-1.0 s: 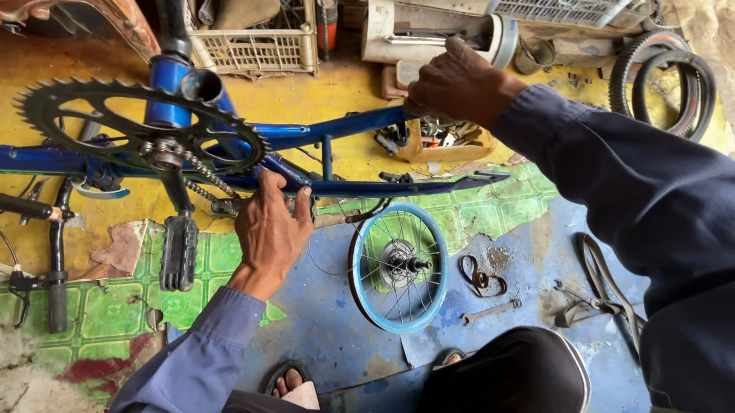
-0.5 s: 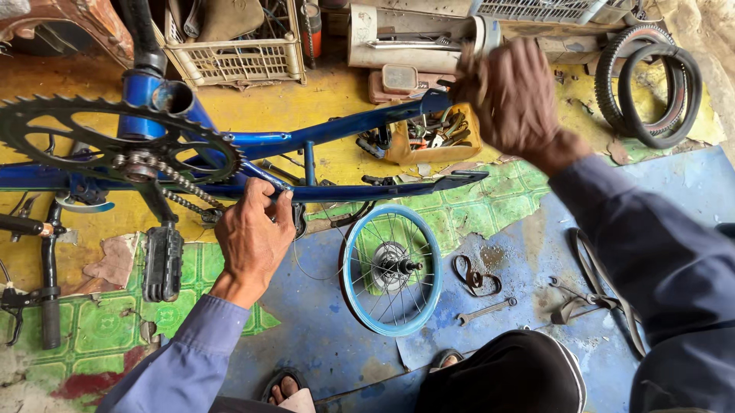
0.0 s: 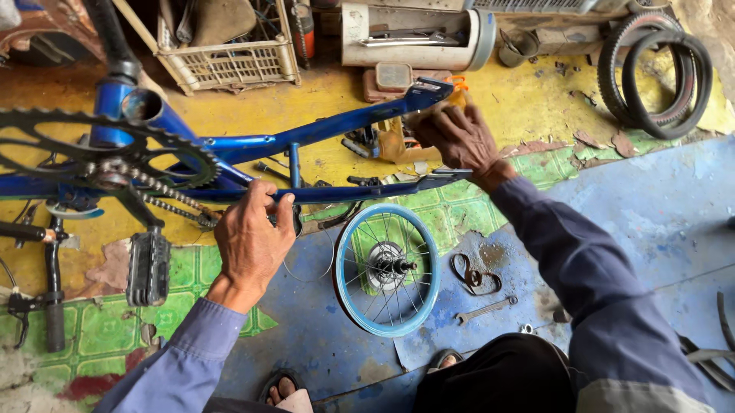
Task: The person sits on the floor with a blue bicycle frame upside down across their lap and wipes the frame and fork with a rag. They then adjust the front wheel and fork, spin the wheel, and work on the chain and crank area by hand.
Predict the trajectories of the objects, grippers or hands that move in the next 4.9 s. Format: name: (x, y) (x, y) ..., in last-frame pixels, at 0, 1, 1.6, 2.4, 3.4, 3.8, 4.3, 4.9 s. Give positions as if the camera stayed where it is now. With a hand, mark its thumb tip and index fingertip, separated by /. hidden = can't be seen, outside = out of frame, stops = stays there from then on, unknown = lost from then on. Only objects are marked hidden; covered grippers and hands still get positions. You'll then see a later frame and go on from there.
dirty brown rag: (426, 124) (423, 202) (409, 134) (241, 181) (224, 152) (212, 132) (240, 176) (284, 160)
left hand: (292, 197)/(274, 190) (323, 200)/(314, 194) (275, 208)/(280, 193) (244, 193)/(241, 177) (240, 184)/(247, 180) (240, 181)/(249, 180) (266, 187)/(246, 181) (271, 191)/(241, 165)
right hand: (437, 129)/(429, 122) (437, 171)/(407, 174) (431, 150)/(414, 153) (247, 169)/(241, 142) (226, 154)/(213, 128) (197, 126)/(209, 107) (234, 168)/(222, 146) (269, 144)/(269, 136)

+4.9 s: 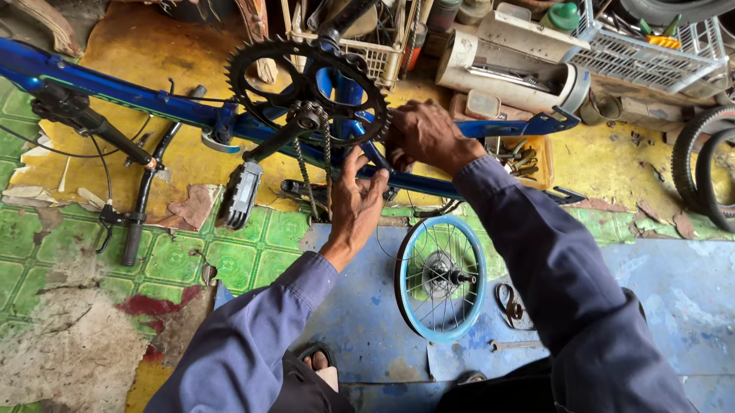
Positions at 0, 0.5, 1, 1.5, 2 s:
dirty brown rag: (397, 151) (387, 166) (427, 137) (406, 136) (426, 134)
right hand: (390, 133)/(391, 127) (381, 175)/(391, 175) (423, 150)/(429, 146) (407, 140)/(402, 146) (418, 141)/(427, 132)

